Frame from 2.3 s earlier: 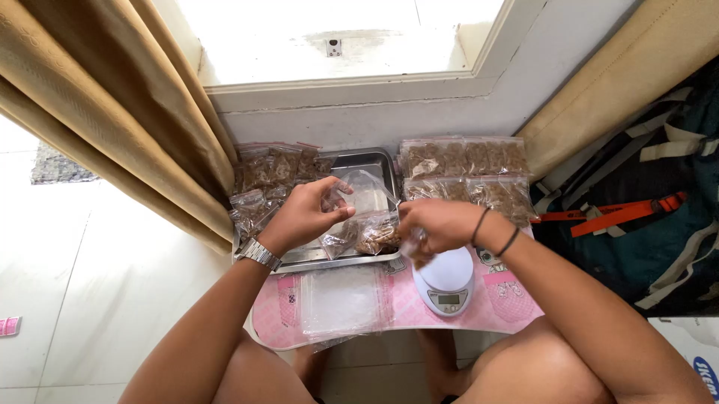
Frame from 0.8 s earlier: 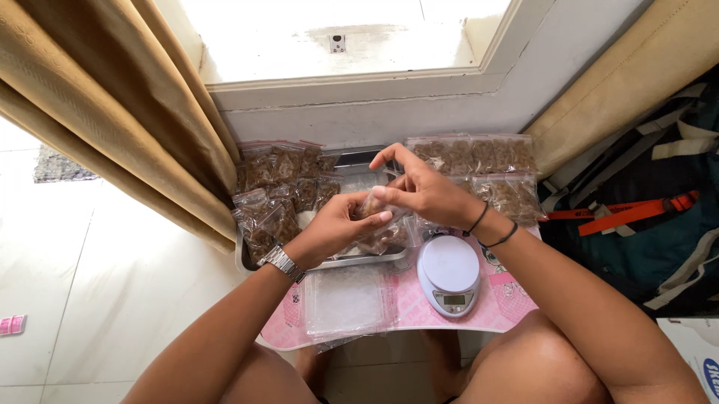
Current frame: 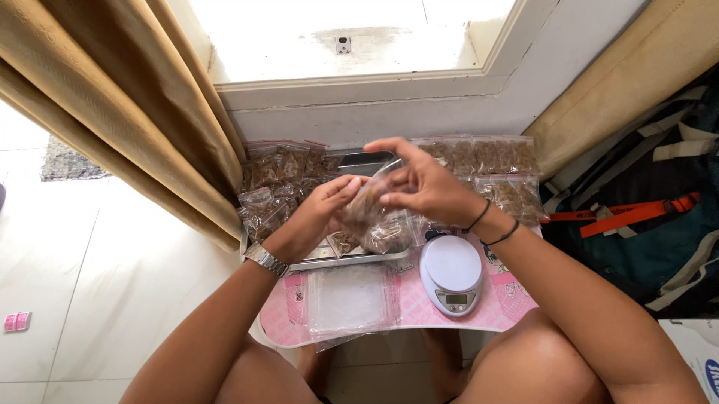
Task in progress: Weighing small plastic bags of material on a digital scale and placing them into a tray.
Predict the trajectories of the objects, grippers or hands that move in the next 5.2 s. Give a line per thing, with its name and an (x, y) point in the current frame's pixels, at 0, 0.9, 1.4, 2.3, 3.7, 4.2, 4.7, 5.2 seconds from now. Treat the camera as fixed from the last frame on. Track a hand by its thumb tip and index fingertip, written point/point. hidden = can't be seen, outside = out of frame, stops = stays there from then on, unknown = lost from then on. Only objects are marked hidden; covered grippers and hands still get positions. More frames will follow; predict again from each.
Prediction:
larger clear zip bag: (368, 202) (347, 156) (346, 160) (361, 167) (366, 172) (368, 172) (373, 174) (378, 177)
small bag of brown material: (365, 201) (327, 162) (329, 168) (339, 175) (347, 179) (348, 179) (352, 180) (356, 182)
small bag of brown material: (389, 236) (389, 236) (380, 236) (395, 236) (413, 239) (413, 240) (424, 240) (443, 250)
left hand: (359, 179)/(379, 178) (339, 166)/(345, 166) (349, 172)/(355, 172) (356, 184)/(358, 171) (365, 189)/(367, 180) (366, 189)/(368, 181) (371, 192)/(372, 185) (379, 195)/(378, 196)
right hand: (385, 201)/(366, 147) (421, 170)/(416, 172) (396, 251)/(388, 227) (403, 253)/(391, 238) (389, 227)/(401, 235) (421, 260)/(407, 241) (430, 249)/(426, 238) (445, 257)/(439, 251)

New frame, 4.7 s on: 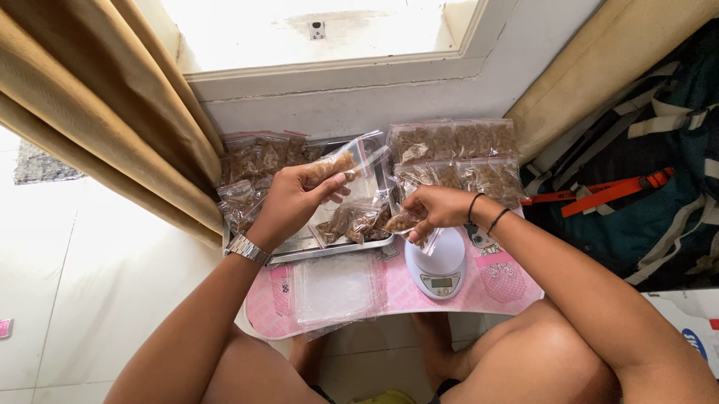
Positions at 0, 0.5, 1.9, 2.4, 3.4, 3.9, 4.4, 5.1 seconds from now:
larger clear zip bag: (351, 160) (355, 163) (357, 166) (358, 169) (367, 170) (367, 172) (364, 172) (353, 179)
small bag of brown material: (330, 167) (334, 169) (336, 172) (337, 174) (347, 177) (346, 177) (343, 178) (332, 182)
small bag of brown material: (406, 224) (424, 234) (431, 245) (432, 247) (497, 304) (497, 308) (502, 270) (402, 226)
left hand: (349, 179)/(351, 172) (358, 181)/(357, 182) (358, 184)/(359, 179) (355, 186)/(358, 179) (366, 189)/(367, 188) (365, 190)/(365, 191) (365, 190)/(365, 192) (349, 194)/(351, 187)
right hand: (414, 234)/(410, 224) (429, 242)/(422, 236) (440, 248)/(431, 233) (442, 249)/(440, 249) (489, 321)/(457, 309) (494, 310)/(454, 309) (500, 279)/(469, 283) (408, 242)/(385, 221)

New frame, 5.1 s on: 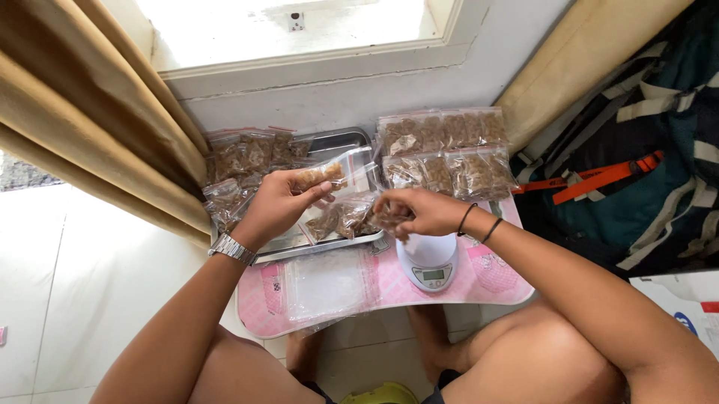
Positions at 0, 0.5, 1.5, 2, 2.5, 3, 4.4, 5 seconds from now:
white digital scale: (427, 256) (427, 256) (434, 265) (411, 226) (404, 226) (408, 225) stops
larger clear zip bag: (339, 173) (320, 218) (299, 227) hidden hidden hidden hidden hidden
small bag of brown material: (318, 176) (303, 206) hidden hidden hidden hidden hidden hidden
left hand: (336, 188)/(338, 181) (312, 223)/(300, 205) (302, 203)/(293, 201) (356, 236)/(360, 189) (367, 233)/(352, 200) (376, 239)/(354, 198) (371, 233)/(359, 199) (369, 237)/(362, 201)
right hand: (398, 235)/(374, 214) (412, 232)/(413, 227) (409, 264)/(412, 232) (407, 184)/(388, 210) (390, 188)/(392, 217) (396, 193)/(389, 214) (397, 192)/(398, 217) (386, 191)/(401, 212)

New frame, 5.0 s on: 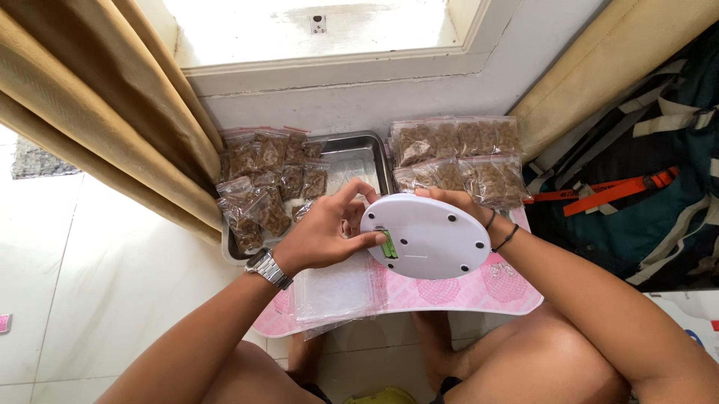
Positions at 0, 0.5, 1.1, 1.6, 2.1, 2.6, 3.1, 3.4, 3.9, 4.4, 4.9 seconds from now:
white digital scale: (426, 236) (425, 236) (424, 234) (424, 235) (432, 259) (455, 266) (444, 265) stops
left hand: (382, 241)/(376, 205) (386, 244)/(377, 204) (385, 245)/(375, 200) (390, 255)/(377, 200) (387, 251)/(373, 203) (378, 227)/(375, 203) (371, 229)/(374, 214) (367, 227)/(367, 220) (341, 223)/(341, 220) (313, 228)/(314, 224) (304, 229)/(318, 236)
right hand: (402, 197)/(416, 218) (409, 202)/(419, 222) (404, 208)/(404, 230) (411, 203)/(397, 220) (412, 240)/(395, 219) (424, 267)/(432, 229) (418, 270)/(420, 218) (420, 264)/(428, 221) (409, 256)/(388, 246) (401, 240)/(391, 228) (357, 257)/(343, 234)

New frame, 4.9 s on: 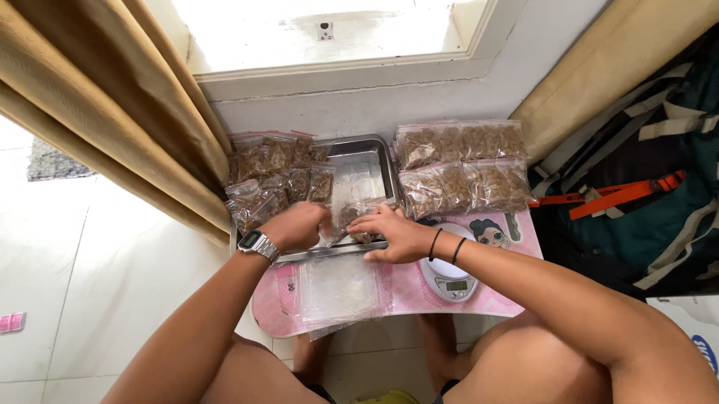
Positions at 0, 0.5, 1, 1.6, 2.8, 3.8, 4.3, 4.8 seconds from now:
larger clear zip bag: (335, 227) (347, 220) (355, 179) (350, 209) (344, 224) (342, 220) (342, 219) (337, 217)
small bag of brown material: hidden hidden (341, 173) (371, 197) (442, 249) (442, 249) (445, 250) (448, 260)
left hand: (311, 230)/(325, 238) (326, 193)/(330, 227) (328, 178)/(326, 181) (359, 216)/(354, 194) (341, 228)/(344, 216) (335, 222)/(340, 210) stops
right hand: (363, 259)/(350, 236) (370, 205)/(370, 205) (395, 191)/(394, 199) (383, 185)/(382, 184) (470, 234)/(471, 234) (450, 237)/(450, 236) (448, 251)/(443, 235) (455, 266)/(451, 256)

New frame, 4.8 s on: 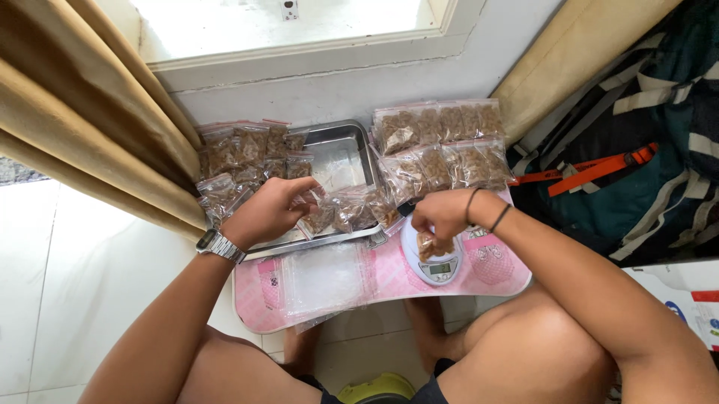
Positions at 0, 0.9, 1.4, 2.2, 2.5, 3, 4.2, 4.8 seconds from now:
larger clear zip bag: (316, 208) (348, 211) (367, 210) (367, 204) (368, 204) (369, 211) (354, 173) (335, 168)
small bag of brown material: (431, 244) (385, 196) (370, 201) (368, 196) (368, 198) (362, 207) (341, 176) (318, 171)
left hand: (312, 212)/(319, 199) (341, 227)/(351, 201) (373, 225)/(371, 215) (375, 220)/(370, 206) (377, 220)/(373, 212) (377, 208)/(376, 204) (347, 190)/(346, 189) (324, 180)/(324, 177)
right hand: (438, 249)/(434, 239) (395, 197)/(386, 167) (379, 198)/(372, 161) (374, 196)/(359, 149) (373, 180)/(364, 144) (373, 201)/(355, 156) (386, 136)/(378, 109) (393, 229)/(377, 228)

